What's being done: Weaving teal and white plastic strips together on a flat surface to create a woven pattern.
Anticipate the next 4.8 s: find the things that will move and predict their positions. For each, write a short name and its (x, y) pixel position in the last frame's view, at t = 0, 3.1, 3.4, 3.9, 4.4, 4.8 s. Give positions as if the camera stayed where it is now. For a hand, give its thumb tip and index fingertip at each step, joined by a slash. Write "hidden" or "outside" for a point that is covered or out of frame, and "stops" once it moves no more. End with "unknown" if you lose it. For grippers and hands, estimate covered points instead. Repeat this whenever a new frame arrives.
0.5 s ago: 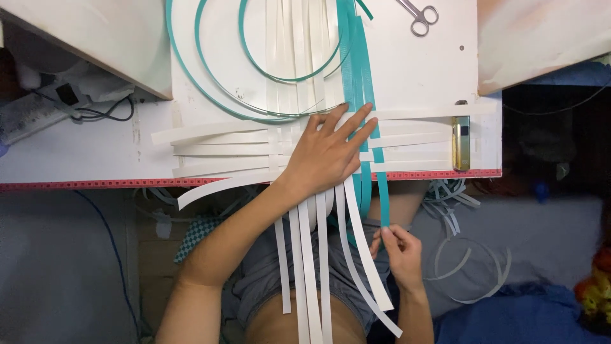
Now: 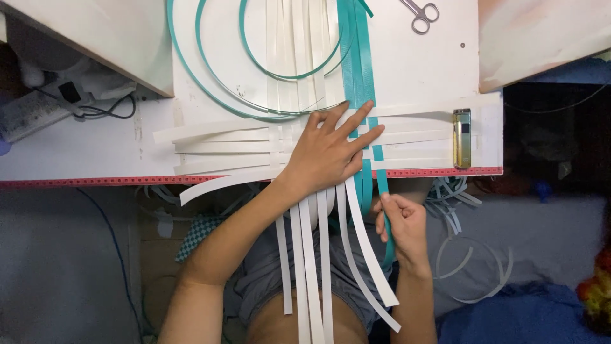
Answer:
teal plastic strip: (187, 71) hidden (423, 288) (414, 237) (398, 229) (394, 220)
left hand: (359, 150)/(382, 127) (373, 164)/(375, 127) (372, 168)/(377, 142) (373, 168)/(377, 144) stops

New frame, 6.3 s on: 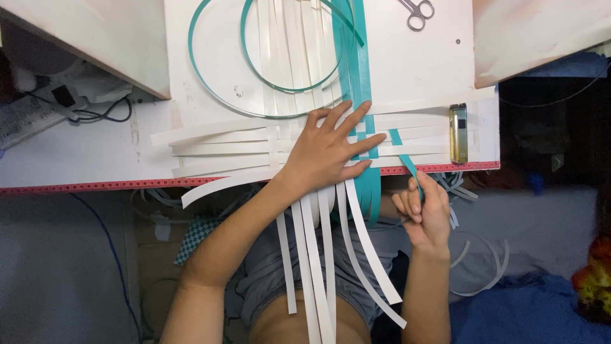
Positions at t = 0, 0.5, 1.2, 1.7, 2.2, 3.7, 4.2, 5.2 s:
teal plastic strip: (418, 210) (393, 195) (400, 187) (399, 197) (397, 177) (385, 146) (395, 154) (395, 154)
teal plastic strip: (218, 101) (218, 101) (218, 101) (218, 101) (218, 101) (218, 101) (222, 102) (449, 120)
left hand: (371, 161)/(382, 139) (368, 161)/(374, 117) (366, 160)/(379, 116) (367, 154)/(384, 112) (371, 152)/(378, 111) (369, 146)/(382, 115) (375, 148)/(385, 110) (374, 144)/(392, 129)
right hand: (417, 172)/(409, 188) (399, 175)/(381, 187) (398, 171)/(390, 186) (397, 204)/(387, 212) (397, 209)/(385, 216) (394, 183)/(388, 203) (266, 109)/(265, 103) (405, 223)/(401, 212)

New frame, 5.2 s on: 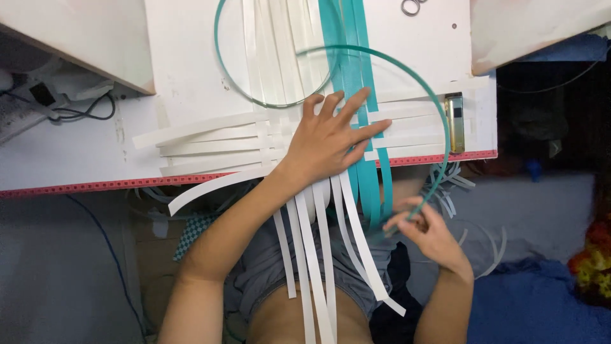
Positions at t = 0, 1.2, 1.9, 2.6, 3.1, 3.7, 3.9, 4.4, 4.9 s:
teal plastic strip: (442, 113) (489, 299) (407, 229) (403, 260) (394, 253) (395, 249) (394, 245) (401, 264) (394, 259)
left hand: (364, 140)/(382, 125) (364, 146)/(379, 139) (368, 146)/(377, 139) (368, 146)/(378, 138) (367, 152)/(379, 145) stops
right hand: (399, 219)/(395, 208) (582, 263)/(570, 253) (417, 228)/(410, 246) (411, 241)/(408, 264) (391, 221)/(388, 208) (402, 211)/(401, 199) (396, 212)/(390, 206) (402, 220)/(394, 234) (399, 210)/(391, 224)

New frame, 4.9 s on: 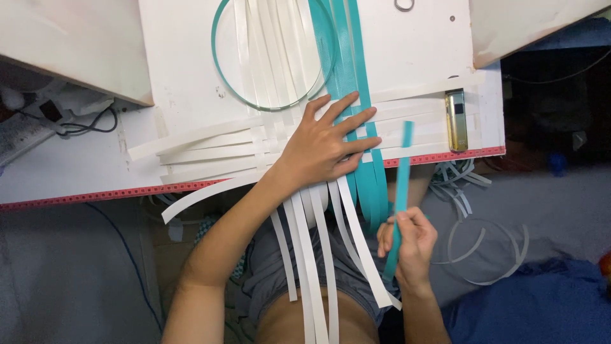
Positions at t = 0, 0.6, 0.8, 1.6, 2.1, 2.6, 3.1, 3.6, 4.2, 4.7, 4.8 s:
teal plastic strip: (392, 263) (399, 263) (390, 260) (393, 249) (399, 246) (403, 232) (399, 219) (400, 196) (393, 171) (385, 146) (385, 144)
left hand: (364, 152)/(377, 141) (363, 149)/(374, 129) (363, 148)/(374, 126) (357, 149)/(374, 123) (357, 149)/(374, 118) (358, 150)/(372, 118) (359, 148)/(372, 119) (358, 145)/(370, 120) (358, 146)/(370, 120) (360, 144)/(374, 122) (360, 144)/(375, 124)
right hand: (398, 212)/(390, 226) (405, 215)/(396, 230) (390, 211)/(380, 222) (398, 192)/(388, 194) (396, 188)/(387, 203) (396, 180)/(386, 190) (396, 184)/(383, 199) (404, 203)/(394, 215) (397, 193)/(390, 205) (391, 166)/(386, 182) (390, 165)/(385, 181)

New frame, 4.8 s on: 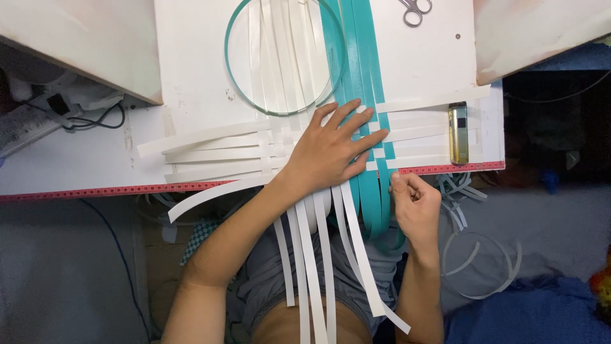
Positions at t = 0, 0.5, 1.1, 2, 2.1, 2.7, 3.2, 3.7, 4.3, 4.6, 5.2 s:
teal plastic strip: (390, 154) (389, 153) (388, 150) (384, 137) stops
woven white plastic strips: (299, 148) (299, 148) (299, 148) (299, 148) (299, 148) (299, 148) (299, 148) (293, 143) (292, 140) (292, 142) (293, 136)
left hand: (367, 152)/(383, 134) (365, 151)/(382, 136) (374, 158)/(381, 133) (275, 170)/(280, 157) (273, 180)/(267, 159) (264, 164)/(265, 143) (254, 176)/(249, 144) (268, 181)/(249, 131) (273, 179)/(260, 137) (274, 175)/(263, 146) (270, 161)/(269, 142)
right hand: (394, 175)/(388, 190) (401, 177)/(394, 197) (394, 177)/(383, 194) (415, 178)/(414, 183) (397, 174)/(406, 166) (372, 149)/(381, 119) (372, 147)/(378, 120) stops

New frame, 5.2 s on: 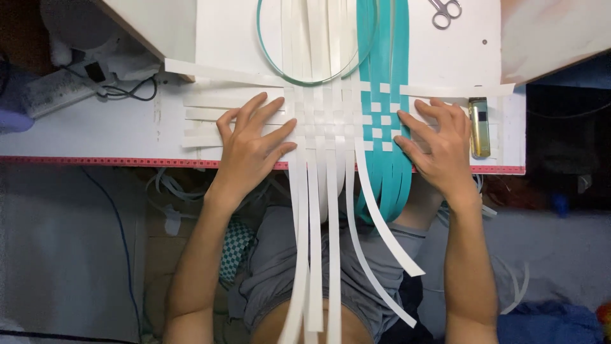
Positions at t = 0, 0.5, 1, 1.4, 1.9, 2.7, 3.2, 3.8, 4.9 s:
left hand: (295, 145)/(297, 127) (303, 152)/(302, 129) (304, 148)/(304, 132) (305, 147)/(303, 139) (304, 146)/(308, 131) (303, 148)/(310, 123) (305, 147)/(308, 120) (304, 148)/(303, 124) (303, 147)/(296, 107)
right hand: (394, 138)/(399, 115) (367, 155)/(371, 125) (355, 155)/(359, 129) (354, 155)/(358, 133) (355, 152)/(359, 117) (356, 152)/(361, 110) (356, 151)/(355, 110) (355, 154)/(356, 114) (355, 153)/(357, 103)

